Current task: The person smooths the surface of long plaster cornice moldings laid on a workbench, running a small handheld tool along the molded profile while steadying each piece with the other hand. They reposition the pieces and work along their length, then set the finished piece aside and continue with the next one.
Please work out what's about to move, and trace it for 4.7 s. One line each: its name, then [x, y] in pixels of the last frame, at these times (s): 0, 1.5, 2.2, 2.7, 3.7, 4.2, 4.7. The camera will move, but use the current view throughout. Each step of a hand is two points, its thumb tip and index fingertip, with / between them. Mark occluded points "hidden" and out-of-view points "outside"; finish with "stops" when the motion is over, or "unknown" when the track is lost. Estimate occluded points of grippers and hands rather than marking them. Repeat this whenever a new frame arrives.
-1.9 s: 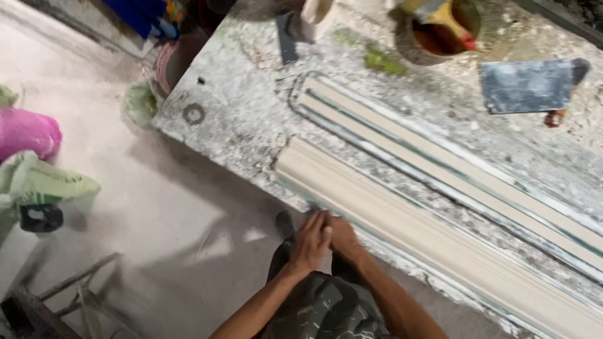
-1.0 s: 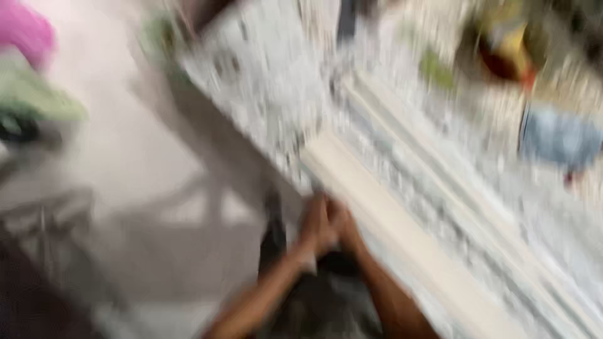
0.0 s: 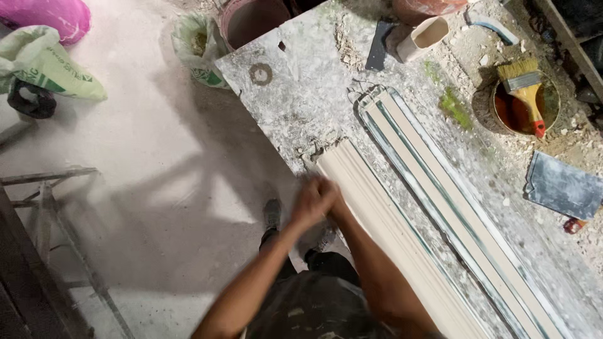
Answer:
small metal scraper with white handle: hidden [318, 217] [299, 184] [298, 188] [299, 216] [287, 233] [289, 201]
left hand: [335, 184]/[331, 184] [293, 184]/[298, 175] [293, 180]/[294, 165] [282, 172]/[287, 161] [295, 191]/[303, 184] [285, 189]/[290, 184] [288, 184]/[290, 178]
right hand: [306, 187]/[309, 188] [328, 232]/[327, 227] [305, 193]/[307, 186] [302, 206]/[304, 192] [295, 223]/[306, 219] [308, 232]/[304, 229] [285, 205]/[281, 208]

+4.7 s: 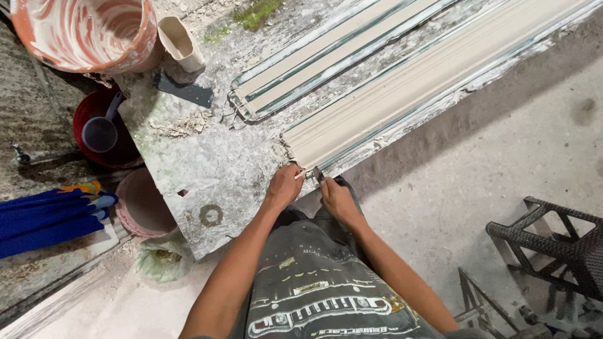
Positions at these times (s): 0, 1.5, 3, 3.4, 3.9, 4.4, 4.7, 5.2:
small metal scraper with white handle: [319, 177] [293, 168] [313, 172] [311, 168] [311, 167] [308, 168] stops
left hand: [303, 176]/[297, 173] [283, 177]/[281, 177] [309, 164]/[308, 161] [306, 162]/[303, 162] [305, 161]/[304, 160] [307, 167]/[305, 163] [303, 164]/[301, 158] [308, 152]/[308, 152]
right hand: [323, 182]/[326, 185] [307, 164]/[311, 160] [315, 188]/[317, 185] [310, 171]/[317, 172] [315, 175]/[319, 174] [305, 164]/[313, 168] [306, 167]/[313, 170] [307, 174]/[315, 173]

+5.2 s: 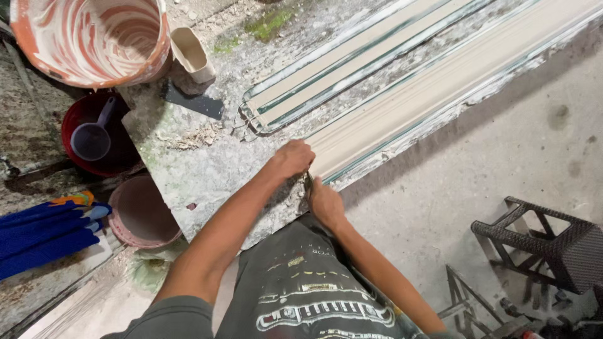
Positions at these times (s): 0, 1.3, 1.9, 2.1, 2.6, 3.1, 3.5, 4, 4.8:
small metal scraper with white handle: [309, 181] [314, 168] [312, 168] [312, 168] [311, 168] [308, 170] [317, 163] [307, 159] [324, 194]
left hand: [310, 162]/[310, 163] [309, 176]/[309, 175] [304, 176]/[307, 169] [305, 162]/[299, 161] [310, 167]/[307, 172] [304, 167]/[301, 170] [310, 168]/[308, 171] [310, 169]/[314, 174] [301, 153]/[299, 155]
right hand: [309, 184]/[316, 183] [310, 168]/[318, 169] [309, 170]/[315, 170] [304, 167]/[315, 164] [308, 168]/[316, 169] [305, 175]/[316, 173] [311, 163]/[321, 164] [311, 163]/[317, 166] [302, 164]/[311, 166]

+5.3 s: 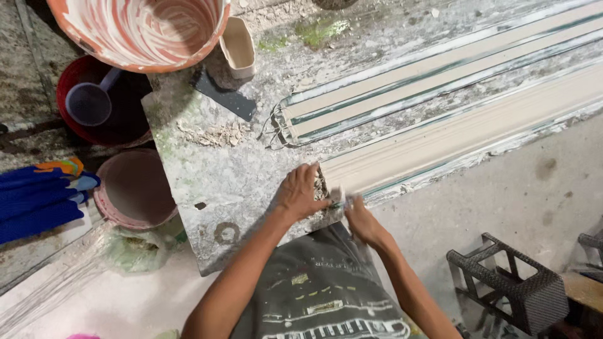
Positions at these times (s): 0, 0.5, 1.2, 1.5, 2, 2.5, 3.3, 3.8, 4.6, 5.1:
small metal scraper with white handle: [347, 205] [327, 228] [300, 175] [322, 234] [288, 203] [278, 205] [332, 233] [342, 232] [314, 223] [332, 220]
left hand: [325, 203]/[314, 165] [306, 175]/[311, 160] [303, 162]/[306, 156] [299, 188]/[296, 181] [291, 172]/[295, 168] [291, 185]/[292, 166] [300, 198]/[303, 191] [293, 207]/[301, 190] [300, 210]/[307, 184] [341, 190]/[338, 156]
right hand: [346, 208]/[348, 202] [324, 244]/[327, 229] [290, 191]/[290, 178] [320, 255]/[324, 234] [294, 224]/[291, 203] [284, 221]/[280, 204] [340, 212]/[331, 216] [353, 215]/[351, 211] [330, 202]/[336, 201] [348, 198]/[353, 197]

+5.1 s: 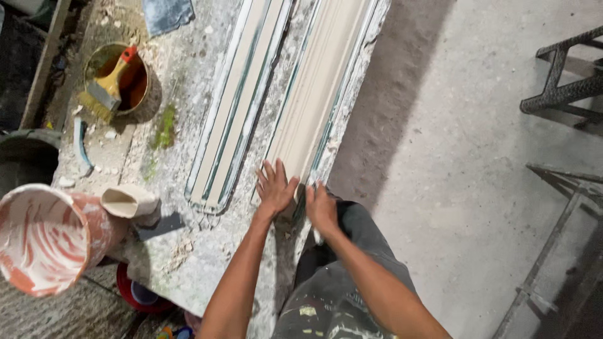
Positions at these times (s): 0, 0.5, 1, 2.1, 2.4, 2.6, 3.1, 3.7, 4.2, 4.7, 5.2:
small metal scraper with white handle: [317, 205] [316, 202] [318, 206] [314, 200] [347, 136] [343, 152] [360, 94] [358, 108] [365, 82] [366, 76] [375, 53]
left hand: [301, 177]/[278, 157] [303, 189]/[277, 167] [301, 189]/[277, 169] [301, 182]/[276, 158] [296, 183]/[276, 162] [295, 160]/[278, 144] [311, 142]/[296, 124] [310, 142]/[294, 124] [339, 92]/[325, 66] [334, 101]/[322, 77] [336, 101]/[324, 77]
right hand: [307, 179]/[317, 172] [311, 184]/[314, 185] [317, 175]/[317, 175] [321, 178]/[311, 182] [353, 115]/[343, 121] [347, 127]/[337, 137] [352, 81]/[352, 94] [348, 88]/[354, 94] [357, 60]/[362, 63] [359, 53]/[363, 48] [366, 25]/[367, 36]

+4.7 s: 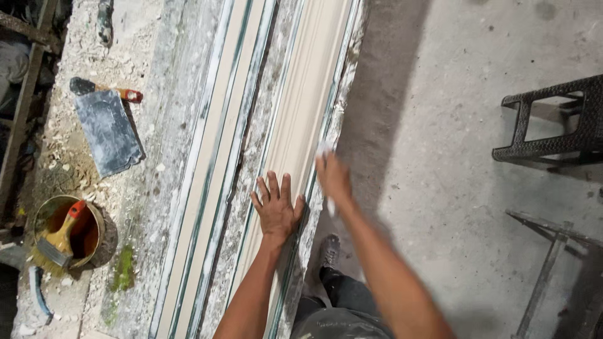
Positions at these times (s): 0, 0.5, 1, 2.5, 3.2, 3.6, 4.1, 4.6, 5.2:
small metal scraper with white handle: [328, 175] [334, 151] [334, 141] [323, 256] [309, 245] [311, 222] [325, 171] [333, 140] [346, 115]
left hand: [300, 197]/[286, 175] [301, 198]/[288, 175] [297, 197]/[287, 176] [276, 283]/[256, 262] [274, 288]/[264, 260] [270, 292]/[259, 267] [299, 177]/[269, 153] [309, 177]/[273, 159] [315, 135]/[294, 116]
right hand: [318, 156]/[323, 147] [322, 127]/[326, 133] [333, 116]/[326, 137] [316, 244]/[321, 230] [295, 224]/[301, 221] [298, 204]/[306, 201] [314, 154]/[321, 148] [322, 121]/[328, 119] [335, 97]/[343, 93]

